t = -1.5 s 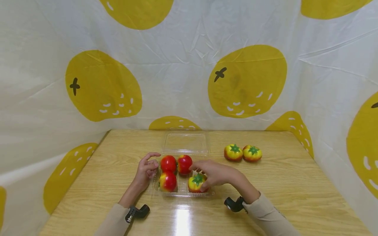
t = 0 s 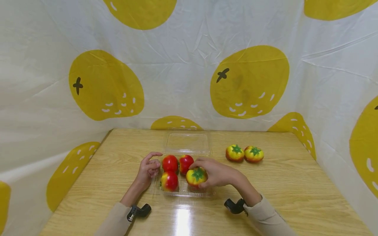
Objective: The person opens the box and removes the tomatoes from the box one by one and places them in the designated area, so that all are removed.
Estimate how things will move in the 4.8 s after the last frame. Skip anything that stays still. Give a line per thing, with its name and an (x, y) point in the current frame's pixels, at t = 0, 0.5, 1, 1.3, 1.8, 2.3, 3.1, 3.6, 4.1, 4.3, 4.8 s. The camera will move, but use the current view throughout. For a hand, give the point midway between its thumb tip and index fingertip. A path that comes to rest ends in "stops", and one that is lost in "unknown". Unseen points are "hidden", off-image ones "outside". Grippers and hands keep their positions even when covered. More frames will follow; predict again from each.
red and yellow tomato: (197, 177) (198, 174) (202, 172) (205, 170) (209, 167) (215, 163) (228, 156) (234, 153) (239, 151) (240, 151) (243, 150)
right hand: (198, 179) (199, 176) (203, 173) (206, 172) (211, 169) (217, 165) (230, 157) (237, 155) (241, 153) (243, 152) (245, 152)

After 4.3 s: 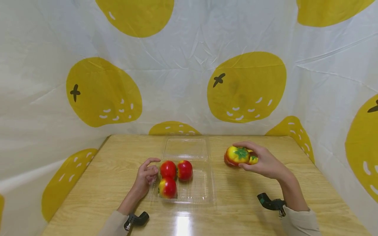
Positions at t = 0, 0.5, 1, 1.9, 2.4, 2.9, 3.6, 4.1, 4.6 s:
red and yellow tomato: (238, 155) (241, 154) (243, 154) (250, 153) (256, 152) (264, 151) (274, 150) (277, 151) (279, 152)
right hand: (240, 156) (243, 156) (245, 155) (252, 154) (258, 153) (266, 151) (277, 149) (282, 149) (284, 151)

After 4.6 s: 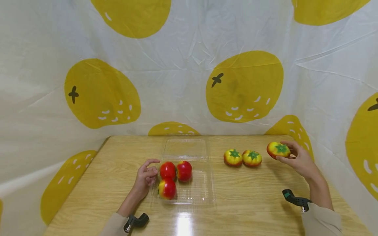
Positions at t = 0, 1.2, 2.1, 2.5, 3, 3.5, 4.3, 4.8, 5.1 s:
red and yellow tomato: (278, 151) (274, 157) (272, 158) stops
right hand: (284, 150) (284, 156) (280, 158) stops

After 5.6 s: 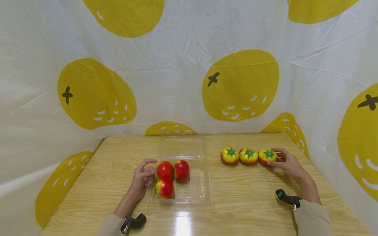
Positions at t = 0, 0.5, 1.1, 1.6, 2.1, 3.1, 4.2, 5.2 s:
right hand: (275, 156) (275, 156) (275, 157) (275, 156) (275, 155) (277, 147) (269, 140) (254, 141)

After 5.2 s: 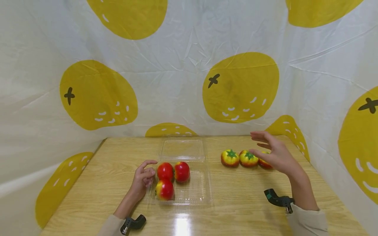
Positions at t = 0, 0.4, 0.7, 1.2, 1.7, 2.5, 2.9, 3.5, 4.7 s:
right hand: (254, 143) (248, 144) (243, 146) (225, 149) (203, 152) (181, 164) (182, 167) (182, 171) (186, 179)

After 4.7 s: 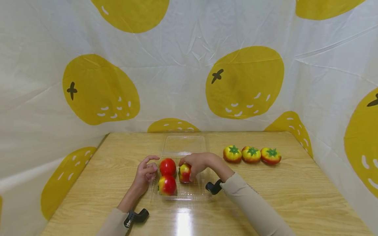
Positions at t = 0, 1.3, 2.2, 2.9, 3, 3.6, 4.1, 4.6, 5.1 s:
red and yellow tomato: (186, 173) (189, 164) (193, 155) (200, 155) (202, 155) (213, 157) (221, 157) (228, 157) (236, 155)
right hand: (189, 175) (191, 166) (195, 156) (202, 156) (204, 156) (216, 158) (222, 158) (230, 158) (238, 156)

